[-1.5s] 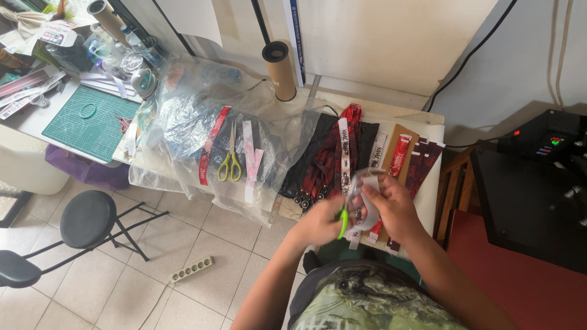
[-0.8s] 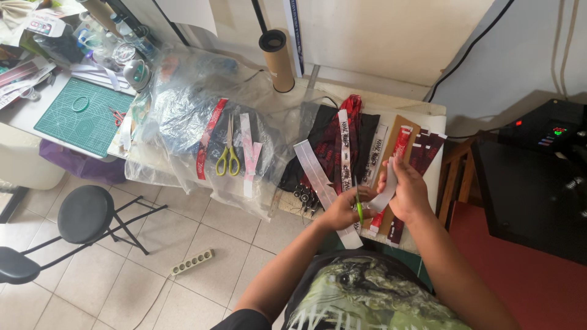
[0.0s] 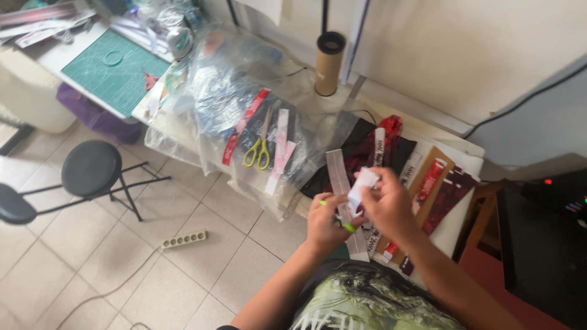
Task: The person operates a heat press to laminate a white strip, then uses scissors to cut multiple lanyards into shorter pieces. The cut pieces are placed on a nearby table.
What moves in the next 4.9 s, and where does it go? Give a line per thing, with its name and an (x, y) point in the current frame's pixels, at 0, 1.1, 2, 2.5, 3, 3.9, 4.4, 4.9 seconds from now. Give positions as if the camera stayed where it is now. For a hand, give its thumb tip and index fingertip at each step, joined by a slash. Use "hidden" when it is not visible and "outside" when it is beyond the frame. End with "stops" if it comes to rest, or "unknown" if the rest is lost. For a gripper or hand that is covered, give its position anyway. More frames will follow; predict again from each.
green-handled scissors: (343, 223) (273, 202) (296, 208) (249, 189) (207, 139) (250, 145) (347, 205) (357, 211)
pair of dark red lanyard strips: (361, 189) (299, 191) (319, 181) (268, 154) (230, 109) (227, 117) stops
pair of white printed lanyard strips: (378, 160) (378, 160) (378, 160) (378, 160) (378, 160) (380, 181) (375, 184) (372, 194)
left hand: (353, 212)/(340, 197) (295, 202)/(292, 187) (316, 201)/(309, 191) (267, 187)/(263, 178) (223, 141)/(214, 136) (265, 142)/(255, 134) (358, 213)/(346, 206) (372, 219)/(361, 211)
right hand: (365, 186)/(369, 170) (314, 190)/(314, 185) (327, 176)/(326, 174) (276, 127)/(274, 123) (243, 82)/(246, 77) (374, 198)/(389, 199) (365, 208)/(375, 205) (375, 203)/(372, 204)

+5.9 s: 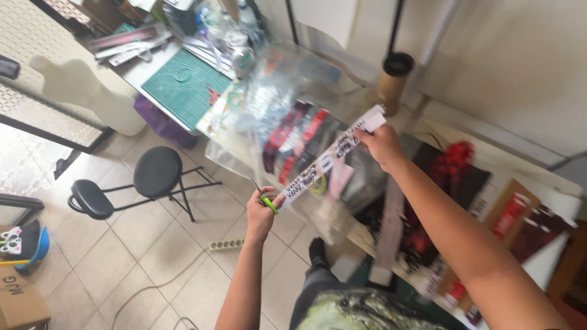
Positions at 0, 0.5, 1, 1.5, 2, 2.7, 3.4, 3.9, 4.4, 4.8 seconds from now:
green-handled scissors: (266, 199) (230, 157) (251, 160) (357, 198) (323, 168) stops
pair of white printed lanyard strips: (329, 158) (278, 107) (271, 121) stops
wide translucent paper strip: (391, 225) (391, 225) (391, 225) (391, 225) (398, 217) (395, 226) (395, 226) (397, 228) (431, 247) (453, 258)
narrow pale pink paper strips: (340, 174) (340, 174) (340, 174) (340, 174) (340, 174) (344, 164) (402, 232) (444, 242) (447, 234) (465, 241)
left hand: (283, 197)/(275, 189) (249, 152)/(242, 148) (267, 161)/(255, 147) (346, 211)/(362, 175) (325, 174)/(318, 167) (348, 175)/(340, 169) (398, 229)/(399, 222) (397, 231)/(388, 216) (432, 245)/(431, 242) (453, 267)/(451, 228)
right hand: (355, 133)/(355, 132) (286, 77)/(290, 71) (306, 155)/(314, 134) (340, 218)/(352, 200) (378, 225)/(395, 218) (413, 246)/(425, 245) (414, 240)/(407, 230) (439, 257)/(436, 253) (444, 259)/(440, 251) (460, 261)/(467, 248)

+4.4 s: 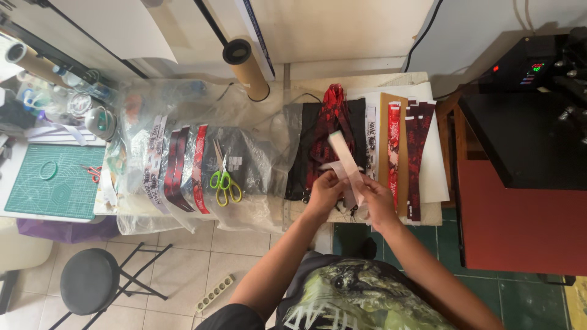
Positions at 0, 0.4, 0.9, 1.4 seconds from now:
wide translucent paper strip: (347, 182) (361, 180) (365, 188) (382, 204)
narrow pale pink paper strips: (349, 164) (357, 162) (333, 171) (379, 183)
left hand: (345, 180)/(344, 177) (359, 187)/(338, 159) (343, 172)/(351, 174) (392, 221)/(391, 197)
right hand: (360, 184)/(355, 180) (366, 179)/(366, 165) (360, 189)/(363, 169) (389, 205)/(363, 178)

